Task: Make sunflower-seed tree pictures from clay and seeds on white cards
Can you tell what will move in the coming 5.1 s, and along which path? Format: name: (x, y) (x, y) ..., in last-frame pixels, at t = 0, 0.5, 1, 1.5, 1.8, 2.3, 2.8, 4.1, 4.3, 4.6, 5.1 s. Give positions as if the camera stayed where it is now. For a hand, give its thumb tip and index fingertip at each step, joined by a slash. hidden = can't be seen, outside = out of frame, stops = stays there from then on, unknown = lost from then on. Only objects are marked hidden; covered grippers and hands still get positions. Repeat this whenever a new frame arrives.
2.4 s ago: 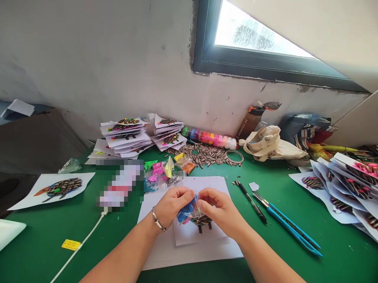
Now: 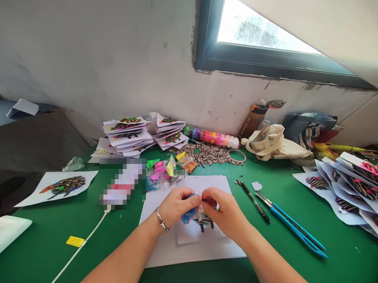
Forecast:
bag of blue clay: (190, 211) (190, 211) (190, 211) (187, 206) (184, 200) (182, 198) stops
small blue clay ball: hidden hidden hidden hidden hidden hidden hidden hidden (211, 191) (213, 194) (217, 200)
left hand: (205, 196)/(197, 207) (205, 196)/(197, 206) (204, 195)/(197, 206) (198, 189)/(194, 199) (193, 183)/(191, 193) (192, 181)/(189, 191) (191, 180)/(189, 190) stops
right hand: (204, 203)/(203, 205) (205, 199)/(200, 204) (206, 198)/(197, 196) (212, 192)/(204, 189) (208, 191)/(214, 202) (206, 194)/(210, 203) (208, 195)/(210, 201) (207, 196)/(213, 209) (210, 195)/(204, 191) (208, 195)/(209, 205) (217, 202)/(210, 198)

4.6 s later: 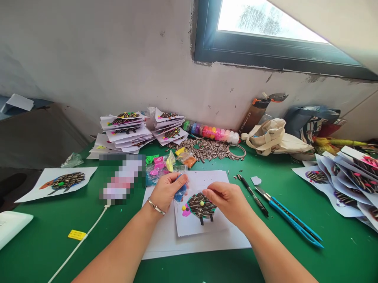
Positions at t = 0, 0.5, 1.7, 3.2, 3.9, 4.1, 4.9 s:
small blue clay ball: (212, 189) (216, 194) hidden (234, 213) (219, 213) (216, 213) (209, 211)
right hand: (206, 190)/(208, 199) (216, 196)/(209, 193) (217, 206)/(207, 204) (232, 196)/(227, 194) (218, 212)/(211, 212) (216, 213)/(208, 210) (214, 212)/(210, 213)

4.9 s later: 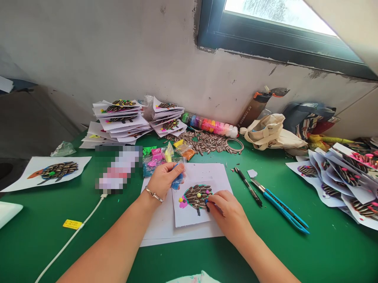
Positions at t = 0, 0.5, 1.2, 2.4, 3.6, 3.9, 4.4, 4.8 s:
bag of blue clay: (178, 179) (178, 179) (177, 179) (172, 176) (184, 189) (182, 189) (173, 177) (173, 176)
card with seed and clay hedgehog picture: (198, 199) (198, 199) (198, 199) (210, 179) (167, 102) stops
small blue clay ball: (206, 201) (205, 203) (204, 202) (217, 184) hidden hidden hidden hidden
left hand: (187, 164)/(184, 172) (187, 164)/(184, 173) (186, 164)/(184, 173) (180, 160)/(177, 168) (189, 182)/(184, 188) (189, 179)/(186, 187) (183, 167)/(179, 173) (183, 166)/(178, 172)
right hand: (212, 202)/(207, 203) (208, 209)/(205, 205) (210, 206)/(206, 204) (231, 182)/(231, 186) (182, 97)/(182, 99) (193, 135)/(193, 137) (198, 206)/(194, 208) (200, 195)/(198, 201)

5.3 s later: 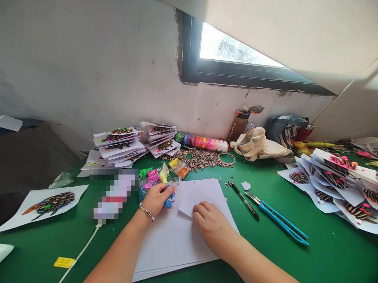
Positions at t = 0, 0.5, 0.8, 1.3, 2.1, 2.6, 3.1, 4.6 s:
bag of blue clay: (169, 197) (171, 197) (170, 192) (164, 178) (167, 183) (170, 180) stops
plain white card: (198, 200) (191, 225) (192, 225) (192, 225) (200, 216) stops
black pen: (244, 200) (244, 200) (244, 200) (244, 200) (236, 198) (230, 196) (229, 197) (222, 196)
left hand: (177, 186)/(174, 193) (179, 187)/(176, 194) (179, 184)/(175, 189) (172, 181)/(169, 177) (173, 185)/(174, 175) (217, 242)/(217, 219) (201, 233)/(205, 213) (197, 227)/(201, 212)
right hand: (202, 221)/(197, 224) (202, 242)/(201, 249) (201, 241)/(202, 249) (207, 229)/(202, 234) (241, 191)/(233, 178) (219, 194)/(216, 189) (213, 190)/(211, 192) (210, 196)/(209, 201)

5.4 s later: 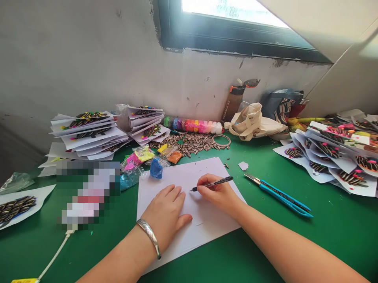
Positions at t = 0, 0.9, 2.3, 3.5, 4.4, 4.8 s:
black pen: (214, 184) (214, 183) (211, 185) (215, 183) (224, 174) (227, 173)
left hand: (186, 215)/(186, 196) (185, 219)/(189, 200) stops
right hand: (200, 188)/(199, 189) (200, 187)/(199, 188) (197, 190)/(195, 190) (201, 185)/(199, 186) (212, 179)/(211, 183) (219, 179)/(218, 183)

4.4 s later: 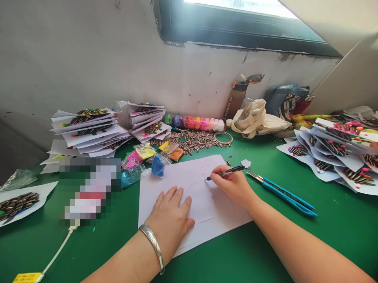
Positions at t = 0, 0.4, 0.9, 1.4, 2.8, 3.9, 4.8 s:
black pen: (226, 172) (230, 170) (232, 170) (218, 190) (227, 174) (232, 168) (231, 169)
right hand: (214, 176)/(212, 180) (221, 177)/(220, 181) (224, 177)/(225, 181) (205, 196)/(201, 198) (220, 183)/(222, 187) (223, 175)/(225, 179) (222, 177)/(225, 181)

